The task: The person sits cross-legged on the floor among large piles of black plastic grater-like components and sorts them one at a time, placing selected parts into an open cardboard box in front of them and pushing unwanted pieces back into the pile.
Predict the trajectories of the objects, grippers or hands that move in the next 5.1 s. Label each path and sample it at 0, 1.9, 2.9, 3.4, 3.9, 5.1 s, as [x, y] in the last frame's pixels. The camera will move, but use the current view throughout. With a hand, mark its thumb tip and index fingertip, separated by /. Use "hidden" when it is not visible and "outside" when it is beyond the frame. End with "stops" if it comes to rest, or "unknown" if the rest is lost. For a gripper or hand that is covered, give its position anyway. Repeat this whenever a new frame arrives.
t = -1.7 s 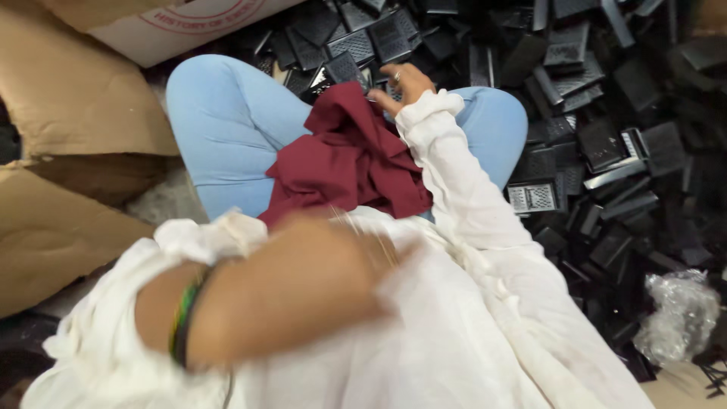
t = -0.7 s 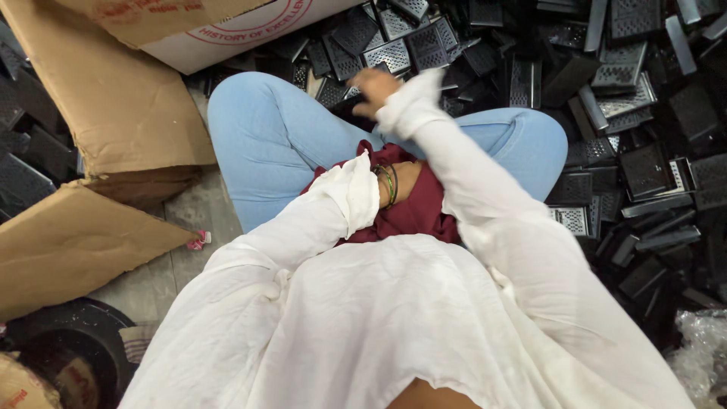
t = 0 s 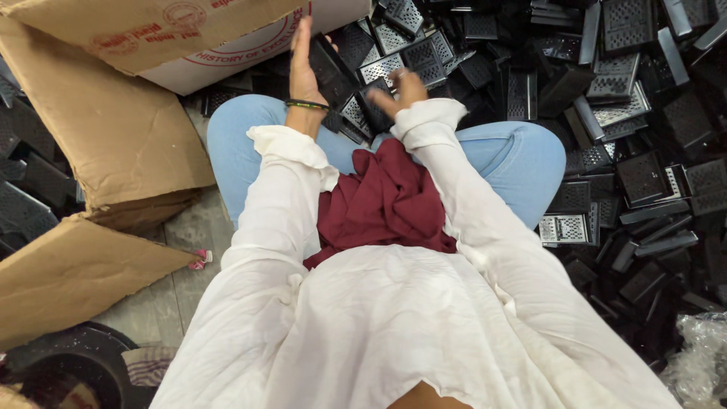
black plastic grater part: [333, 70] [384, 12] hidden hidden hidden hidden
black plastic grater part: hidden hidden [321, 71] [354, 102] [353, 81] hidden
black perforated grater plate: hidden hidden hidden [379, 69] [362, 78] hidden
left hand: [305, 21]/[319, 15] [274, 17]/[298, 19] [296, 17]/[295, 12] [368, 57]/[366, 71] [304, 29]/[352, 32] [254, 39]/[274, 30]
right hand: [365, 92]/[385, 70] [351, 29]/[366, 22] [304, 107]/[304, 88] [370, 77]/[387, 40] [351, 105]/[359, 71] unknown

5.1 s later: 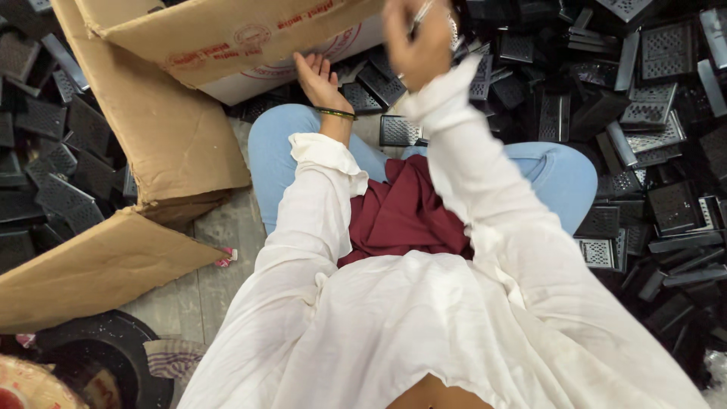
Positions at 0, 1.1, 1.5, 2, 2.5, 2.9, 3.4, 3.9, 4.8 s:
black plastic grater part: hidden [372, 78] [359, 79] [385, 116] [387, 93] [388, 89] [385, 91] [444, 18] hidden
black perforated grater plate: hidden hidden [408, 72] [415, 77] [392, 94] [391, 92] [385, 91] [444, 18] hidden
left hand: [290, 50]/[308, 43] [382, 71]/[394, 63] [363, 60]/[354, 54] [404, 81]/[408, 84] [342, 48]/[388, 54] [390, 70]/[392, 55] [379, 64]/[389, 41] [332, 54]/[333, 43] [378, 70]/[374, 51]

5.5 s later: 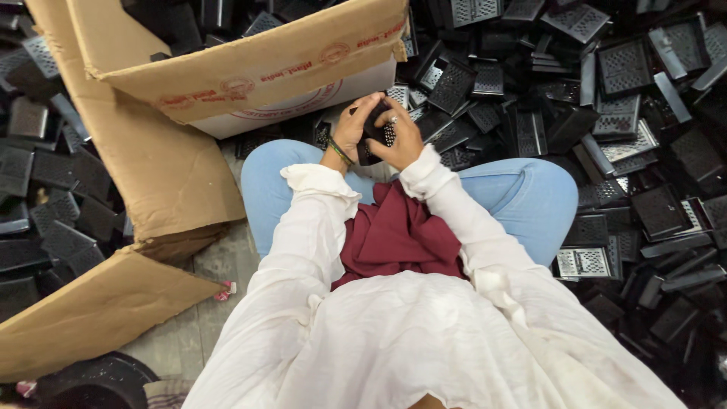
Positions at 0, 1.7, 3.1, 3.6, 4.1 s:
black plastic grater part: hidden hidden [448, 73] [380, 123] [385, 121]
left hand: [373, 92]/[386, 95] [350, 84]/[350, 73] [375, 99]/[375, 100] [335, 88]/[379, 89] [382, 100]/[387, 87]

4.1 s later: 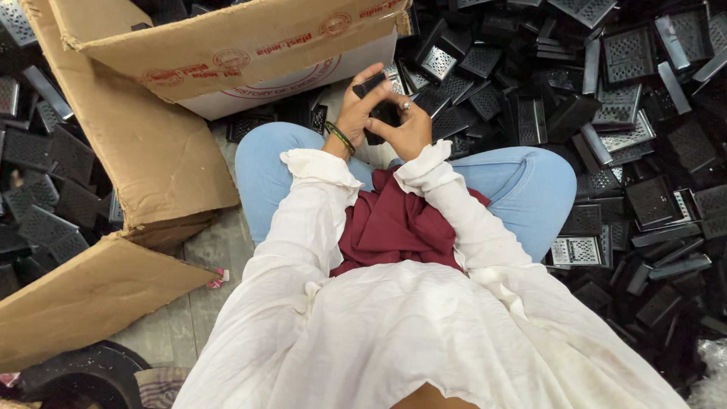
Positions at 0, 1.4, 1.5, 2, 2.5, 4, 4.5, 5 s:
black plastic grater part: hidden [422, 110] [422, 110] [415, 113] [381, 128] [373, 107] [370, 105] hidden
left hand: [376, 82]/[381, 68] [380, 81]/[380, 67] [372, 75]/[365, 54] [374, 78]/[358, 58] [386, 90]/[396, 87] [358, 77]/[374, 69] [364, 79]/[373, 56] [342, 66]/[342, 45]
right hand: [367, 125]/[379, 97] [503, 16]/[538, 5] [495, 4]/outside [420, 133]/[417, 98] [395, 104]/[397, 88] [365, 128]/[377, 99] [391, 114]/[387, 103] outside

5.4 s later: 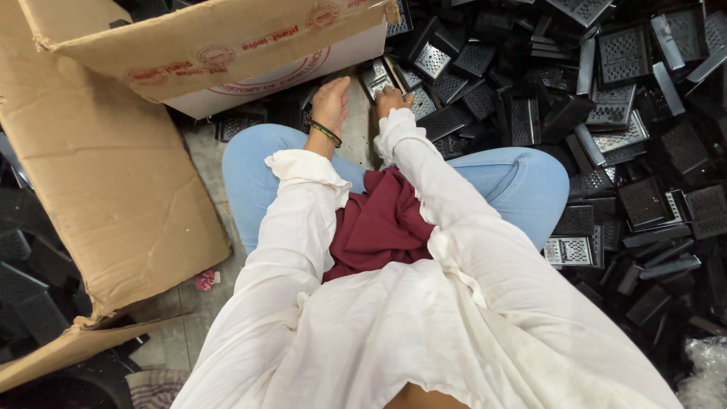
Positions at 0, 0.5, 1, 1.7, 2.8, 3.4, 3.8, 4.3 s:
open cardboard box with red print: [222, 43] [222, 43] [222, 43] [222, 43] [222, 43] [218, 28] [219, 45] [228, 62]
black plastic grater part: [378, 80] [337, 102] [362, 123] [363, 104] [421, 21] hidden hidden hidden
black perforated grater plate: [419, 103] [410, 100] [387, 82] [367, 105] [421, 21] hidden hidden hidden
left hand: [350, 71]/[349, 70] [351, 78]/[337, 60] [371, 76]/[374, 87] [332, 63]/[365, 61] [263, 57]/[265, 53] [238, 63]/[255, 49] [239, 76]/[253, 64] [282, 43]/[293, 38]
right hand: [368, 102]/[376, 90] [391, 133]/[402, 120] [402, 94]/[404, 97] [356, 128]/[368, 97] [373, 53]/[379, 26] [299, 80]/[274, 53] [309, 130]/[291, 108] [409, 131]/[389, 120]

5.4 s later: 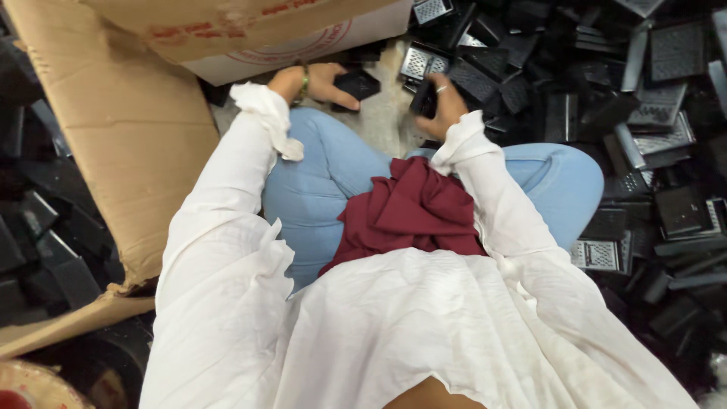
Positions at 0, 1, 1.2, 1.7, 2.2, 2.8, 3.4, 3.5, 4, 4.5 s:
black plastic grater part: [357, 84] [374, 70] [390, 71] [411, 88] [414, 79] hidden hidden hidden hidden hidden
black plastic grater part: hidden hidden hidden hidden hidden [390, 95] [376, 84] [380, 92] [395, 120] [393, 89]
black perforated grater plate: hidden hidden hidden hidden hidden hidden hidden [501, 84] [418, 74] [400, 90]
left hand: [354, 109]/[344, 88] [372, 55]/[370, 62] [382, 65]/[390, 69] [393, 65]/[401, 72] [366, 44]/[376, 29] [395, 61]/[373, 58] [394, 55]/[382, 40] [394, 60]/[383, 43] [410, 66]/[412, 73] [353, 43]/[395, 50]
right hand: [418, 117]/[429, 75] [433, 85]/[449, 53] [440, 80]/[450, 63] [435, 91]/[435, 85] [393, 115]/[403, 112] [406, 82]/[410, 88] [465, 84]/[472, 78] [482, 95]/[497, 79] [432, 96]/[449, 79] [396, 112]/[407, 85]

